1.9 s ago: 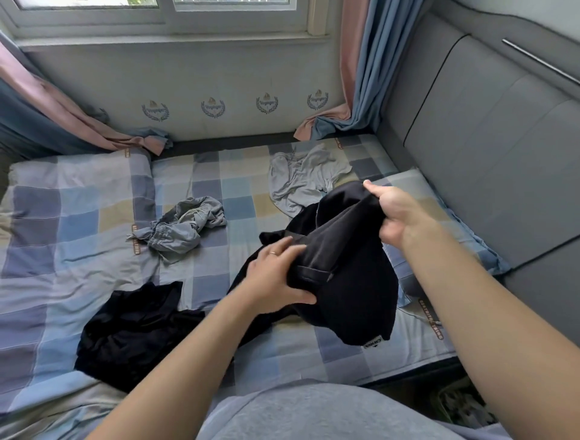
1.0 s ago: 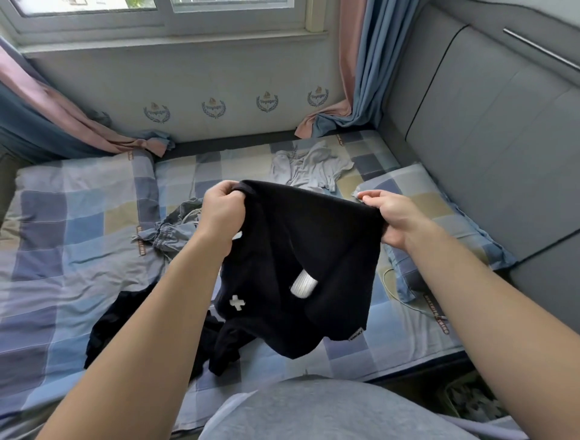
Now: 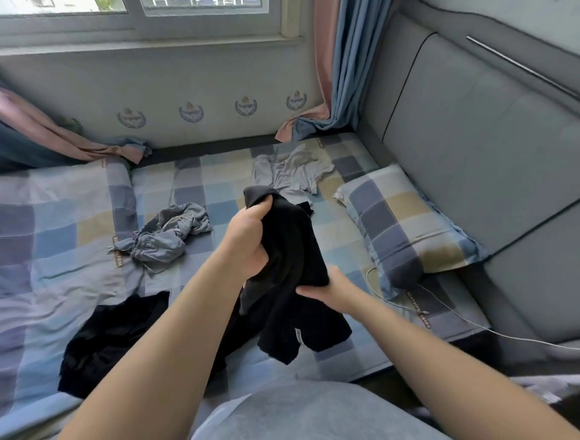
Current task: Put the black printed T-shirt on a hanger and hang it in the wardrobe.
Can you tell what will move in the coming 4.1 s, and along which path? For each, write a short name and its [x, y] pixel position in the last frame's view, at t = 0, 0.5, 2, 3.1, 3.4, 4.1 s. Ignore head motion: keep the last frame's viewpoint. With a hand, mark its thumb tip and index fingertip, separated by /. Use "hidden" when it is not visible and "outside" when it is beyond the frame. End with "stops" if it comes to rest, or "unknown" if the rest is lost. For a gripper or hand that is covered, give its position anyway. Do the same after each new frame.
black printed T-shirt: [288, 277] [282, 282] [275, 259] [240, 339] [266, 360] [229, 370]
left hand: [271, 197]/[277, 204] [302, 263]/[278, 248] [260, 246]/[251, 229] [219, 297]/[236, 280] [195, 344]/[212, 328] [175, 363]/[195, 364]
right hand: [296, 288]/[304, 268] [297, 216]/[286, 217] [277, 187]/[277, 192] [269, 298]/[275, 302] [307, 327]/[291, 327] [307, 354]/[293, 344]

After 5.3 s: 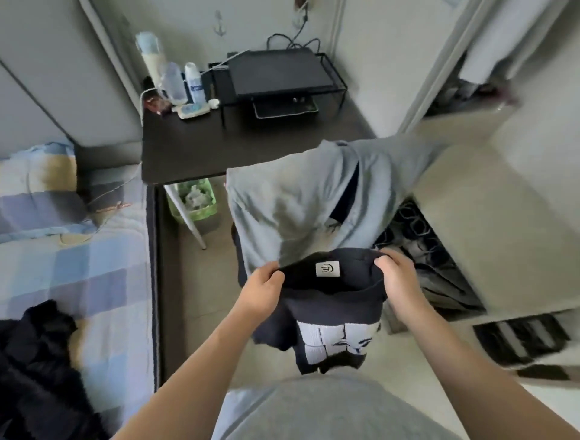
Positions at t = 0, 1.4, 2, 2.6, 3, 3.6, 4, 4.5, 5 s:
black printed T-shirt: [322, 313] outside outside outside outside outside outside hidden outside

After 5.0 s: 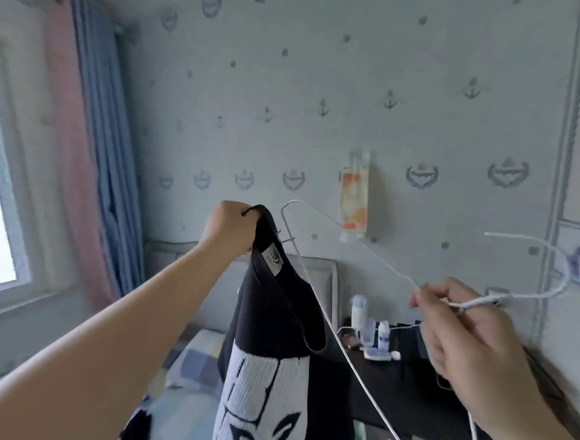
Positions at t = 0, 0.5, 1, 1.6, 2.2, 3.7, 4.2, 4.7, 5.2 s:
black printed T-shirt: [276, 340] outside outside outside outside outside outside outside outside
white wire hanger: [385, 322] outside outside outside outside outside outside outside outside
left hand: [250, 215]/[248, 232] [185, 372]/[192, 385] outside outside outside outside outside outside outside
right hand: [428, 296]/[406, 309] outside outside outside outside outside outside outside outside

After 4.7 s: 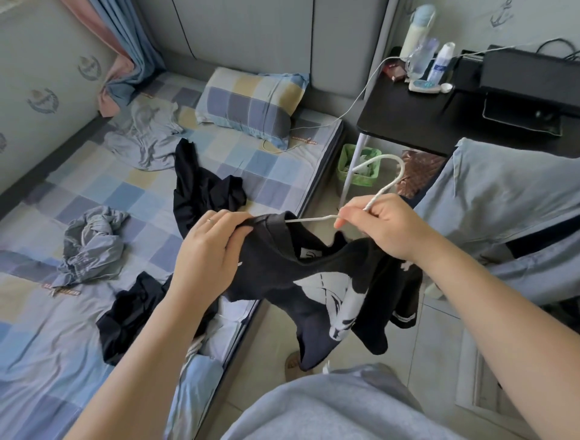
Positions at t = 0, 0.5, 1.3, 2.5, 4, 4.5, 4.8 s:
black printed T-shirt: [317, 286] [316, 290] [327, 277] [330, 295] [330, 278] [320, 286] [329, 287]
white wire hanger: [349, 231] [354, 237] [365, 229] [352, 253] [362, 234] [368, 237] [365, 240]
left hand: [242, 224]/[246, 220] [263, 252]/[257, 220] [238, 226]/[242, 216] [266, 246]/[256, 252] [233, 219]/[233, 208] [233, 248]/[234, 238] [234, 233]/[246, 222]
right hand: [341, 207]/[336, 228] [352, 215]/[359, 241] [372, 206]/[372, 231] [348, 240]/[359, 259] [368, 214]/[369, 234] [377, 216]/[376, 236] [368, 224]/[370, 244]

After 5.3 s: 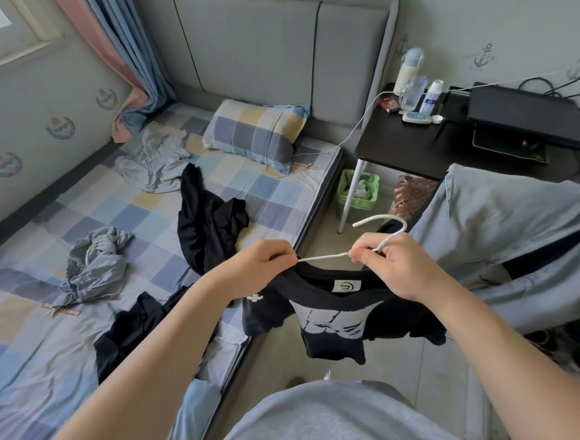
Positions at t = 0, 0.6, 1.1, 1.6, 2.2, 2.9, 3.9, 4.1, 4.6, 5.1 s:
black printed T-shirt: [337, 310] [288, 292] [306, 270] [301, 267] [432, 331] outside outside outside hidden hidden
white wire hanger: [353, 265] [299, 229] [286, 215] [321, 213] [493, 268] outside hidden hidden hidden hidden
left hand: [294, 256]/[292, 272] [232, 227]/[231, 237] [221, 220]/[225, 229] [256, 215]/[258, 221] [420, 227]/[422, 227] outside outside outside unknown
right hand: [350, 250]/[352, 264] [393, 263]/[394, 268] [397, 233]/[401, 229] [391, 219]/[386, 204] [551, 293]/[539, 295] outside unknown

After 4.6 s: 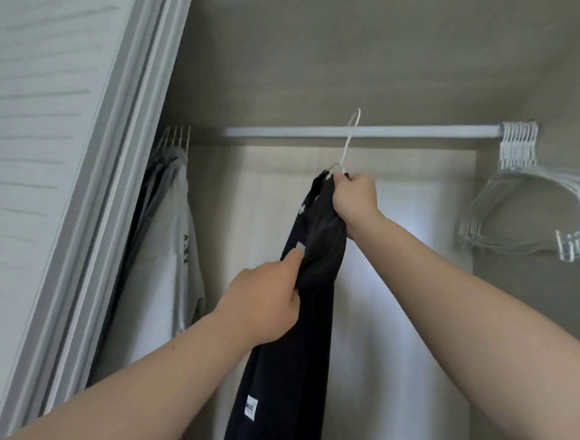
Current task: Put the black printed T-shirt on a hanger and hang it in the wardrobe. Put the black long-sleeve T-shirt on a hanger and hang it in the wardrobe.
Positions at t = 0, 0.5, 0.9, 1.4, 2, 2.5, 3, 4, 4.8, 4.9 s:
black printed T-shirt: [299, 308] [313, 264] [313, 273] [304, 285] [218, 279] [188, 276] [207, 280] hidden hidden hidden
white wire hanger: [333, 186] [332, 174] [334, 183] [333, 187] [234, 179] [196, 181] [208, 174] hidden hidden hidden
left hand: [293, 283]/[302, 264] [305, 235]/[311, 226] [300, 241]/[308, 230] [260, 265]/[271, 250] [178, 253]/[195, 234] [155, 258]/[173, 238] [165, 231]/[159, 216] unknown
right hand: [338, 174]/[342, 189] [335, 161]/[335, 165] [334, 177]/[336, 177] [314, 201]/[319, 208] [238, 185]/[242, 198] [194, 184]/[203, 201] [203, 172]/[215, 147] unknown

